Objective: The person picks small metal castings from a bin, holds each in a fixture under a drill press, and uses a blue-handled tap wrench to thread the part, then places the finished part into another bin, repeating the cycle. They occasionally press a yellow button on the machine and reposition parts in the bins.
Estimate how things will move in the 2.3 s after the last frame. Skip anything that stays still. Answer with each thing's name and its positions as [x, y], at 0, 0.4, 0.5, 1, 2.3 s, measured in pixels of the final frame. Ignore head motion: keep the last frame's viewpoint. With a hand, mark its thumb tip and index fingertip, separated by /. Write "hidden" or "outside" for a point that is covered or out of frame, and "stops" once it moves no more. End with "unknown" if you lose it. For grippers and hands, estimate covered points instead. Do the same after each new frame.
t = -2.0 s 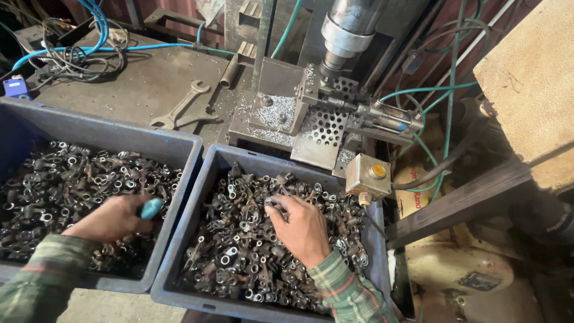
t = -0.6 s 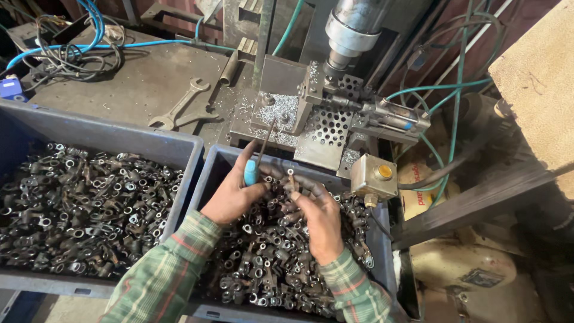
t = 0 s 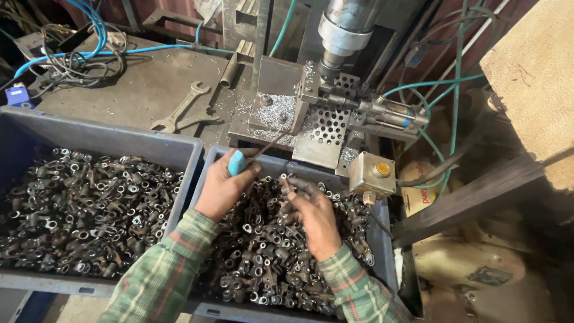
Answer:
blue-handled hand tool: [244, 159] [285, 95] [310, 83] [349, 68] [329, 47]
left hand: [259, 169]/[259, 155] [290, 108]/[282, 95] [306, 97]/[301, 83] [331, 86]/[325, 79] [335, 68]/[324, 64]
right hand: [290, 196]/[287, 182] [284, 200]/[283, 182] [285, 199]/[283, 181] [288, 197]/[286, 179] [305, 169]/[303, 153]

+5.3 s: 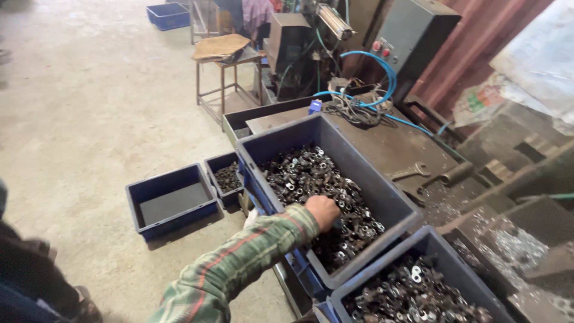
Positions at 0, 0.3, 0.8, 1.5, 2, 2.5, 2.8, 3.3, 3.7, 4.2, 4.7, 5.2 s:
blue-handled hand tool: [339, 223] [338, 216] [334, 219] [362, 188] outside [436, 270] [434, 270] [436, 271] [434, 274] [433, 274] [509, 268] outside
small metal casting: hidden hidden hidden [394, 215] outside outside outside outside outside outside outside outside
left hand: [328, 219]/[329, 218] [329, 214]/[337, 209] [327, 215]/[333, 215] [379, 209]/[380, 202] outside [445, 284]/[446, 262] [449, 283]/[443, 265] [449, 283]/[442, 267] [449, 286]/[443, 268] [447, 287]/[441, 269] [528, 284]/[515, 268] outside
right hand: [536, 283]/[567, 287] [484, 318]/[519, 310] outside/[492, 318] outside/[481, 314] outside/[482, 321] outside/[469, 319] outside/[447, 314] outside/[443, 318] outside/[441, 317] outside/[440, 319] outside/[446, 315] outside/[448, 317]

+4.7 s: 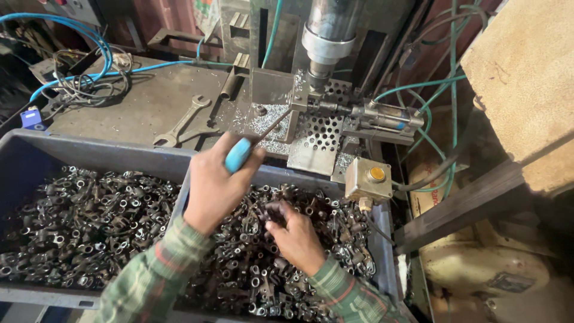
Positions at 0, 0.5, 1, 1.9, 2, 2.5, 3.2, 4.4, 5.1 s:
blue-handled hand tool: [245, 150] [324, 96] [323, 84] [141, 188] [154, 192] [159, 207] [165, 212] [127, 168] [243, 177]
small metal casting: [272, 215] [272, 215] [273, 212] [299, 180] [313, 160] [320, 104] stops
left hand: [261, 151]/[250, 145] [309, 107]/[305, 97] [309, 98]/[303, 91] [151, 202]/[151, 185] [160, 208]/[163, 192] [167, 223]/[169, 217] [168, 225]/[185, 213] [160, 181]/[159, 172] [264, 187]/[260, 184]
right hand: [270, 224]/[268, 205] [268, 223]/[268, 206] [269, 222]/[270, 203] [304, 182]/[302, 171] [319, 161]/[318, 152] [326, 98]/[328, 97] [359, 183]/[378, 168] [261, 218]/[267, 202] [286, 196]/[281, 183]

